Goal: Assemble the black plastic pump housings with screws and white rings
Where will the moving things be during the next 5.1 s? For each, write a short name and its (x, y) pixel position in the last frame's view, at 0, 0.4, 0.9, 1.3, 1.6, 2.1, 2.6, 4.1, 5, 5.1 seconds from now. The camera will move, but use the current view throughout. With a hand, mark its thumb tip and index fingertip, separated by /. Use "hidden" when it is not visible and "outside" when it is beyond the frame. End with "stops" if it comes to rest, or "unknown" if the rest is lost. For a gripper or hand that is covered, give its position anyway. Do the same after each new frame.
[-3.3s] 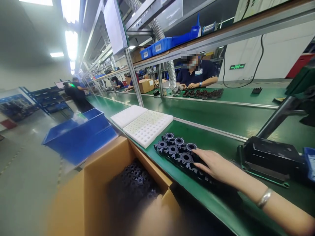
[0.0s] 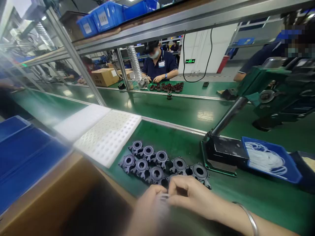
bunch of white rings: (163, 199) (173, 197) (179, 197) (184, 197) (185, 197) (182, 190) (192, 205) (206, 204) (159, 202) (147, 201)
white ring: hidden (176, 193) (179, 166) (177, 163) stops
white ring: hidden hidden hidden hidden hidden hidden (216, 179) (212, 171) (190, 168) hidden
white ring: hidden hidden hidden hidden hidden hidden hidden hidden (163, 195) (154, 188)
left hand: (165, 202)/(165, 197) (176, 198)/(180, 194) (174, 187)/(181, 179) (179, 181)/(184, 175) (181, 181)/(184, 176) (179, 176)/(185, 173) (185, 191)/(193, 179) (201, 191)/(205, 188) (160, 201)/(169, 191) (141, 197)/(149, 183)
right hand: (165, 202)/(172, 202) (177, 185)/(184, 190) (181, 157)/(184, 162) (186, 163)/(177, 157) (196, 165)/(186, 159) (198, 186)/(189, 174) (208, 172)/(214, 181) (221, 192)/(208, 180) (159, 192)/(169, 192) (149, 179)/(158, 180)

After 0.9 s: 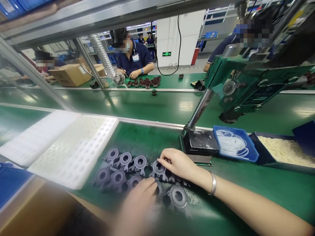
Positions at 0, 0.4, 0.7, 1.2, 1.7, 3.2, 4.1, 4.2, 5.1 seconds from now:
bunch of white rings: (159, 206) (164, 204) (165, 203) (159, 199) (172, 211) (185, 206) (133, 225) (119, 227) (97, 212)
white ring: hidden hidden hidden hidden (189, 185) (187, 171) (163, 177) hidden hidden
white ring: hidden hidden hidden hidden hidden hidden (141, 211) (129, 205) (100, 178)
left hand: (151, 198)/(159, 186) (159, 187)/(163, 178) (160, 187)/(163, 178) (156, 183)/(162, 178) (165, 196)/(172, 181) (180, 193)/(184, 187) (131, 228)/(145, 205) (111, 226)/(124, 201) (100, 193)/(101, 178)
right hand: (159, 159)/(163, 163) (164, 165)/(154, 160) (173, 166)/(163, 161) (173, 195)/(164, 181) (183, 174)/(190, 181) (197, 190)/(185, 180) (129, 217)/(143, 209) (117, 203)/(131, 197) (100, 173)/(91, 174)

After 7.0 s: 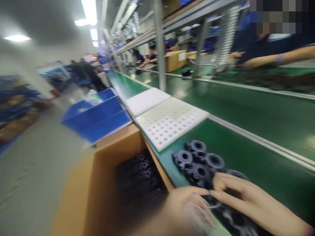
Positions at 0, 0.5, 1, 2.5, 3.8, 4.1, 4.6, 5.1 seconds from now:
bunch of white rings: (196, 213) hidden hidden (220, 222) hidden hidden hidden outside
white ring: (206, 201) (201, 173) stops
white ring: hidden hidden hidden (223, 215) (224, 198) (226, 197) (227, 198) (227, 200)
left hand: (203, 203)/(209, 195) (188, 185)/(198, 178) (196, 187)/(211, 181) (226, 217)/(238, 208) (214, 216)/(230, 211) (215, 215)/(228, 209) (223, 221)/(233, 211) (224, 216)/(232, 207)

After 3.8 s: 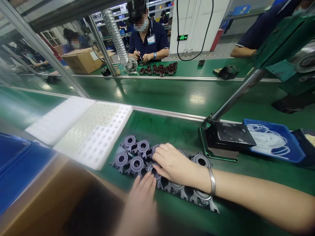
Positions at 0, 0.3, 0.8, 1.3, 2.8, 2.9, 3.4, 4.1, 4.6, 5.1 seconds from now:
bunch of white rings: hidden hidden hidden (156, 220) hidden hidden hidden (198, 210) (203, 209) (210, 210)
white ring: hidden hidden hidden (158, 208) (177, 179) (177, 180) (178, 180) stops
white ring: hidden hidden hidden hidden hidden hidden hidden (202, 206) (209, 207) (215, 207)
left hand: (150, 196)/(157, 181) (150, 195)/(156, 180) (154, 194)/(158, 179) (150, 194)/(153, 180) (174, 204)/(181, 191) (174, 204)/(181, 191) (174, 202)/(183, 191) (198, 205)/(200, 191) (197, 208)/(199, 189) (198, 211)/(207, 193)
right hand: (155, 165)/(156, 162) (161, 175)/(149, 167) (174, 183)/(161, 176) (171, 199)/(166, 190) (183, 175)/(175, 169) (185, 181)/(172, 172) (204, 199)/(188, 188) (207, 212)/(207, 209) (220, 202)/(218, 206) (222, 205)/(228, 208)

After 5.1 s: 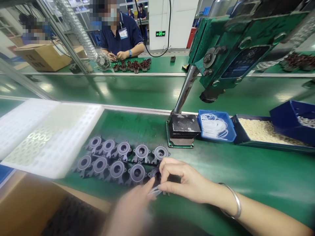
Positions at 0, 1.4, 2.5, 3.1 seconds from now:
bunch of white rings: (154, 193) hidden (232, 126) (224, 125)
white ring: (157, 189) (159, 177) hidden (171, 178)
left hand: (145, 196)/(154, 179) (153, 198)/(162, 187) (221, 127)/(225, 126) (128, 132)/(129, 124)
right hand: (160, 187)/(166, 188) (181, 187)/(166, 179) (233, 143)/(225, 149) (219, 148)/(213, 150)

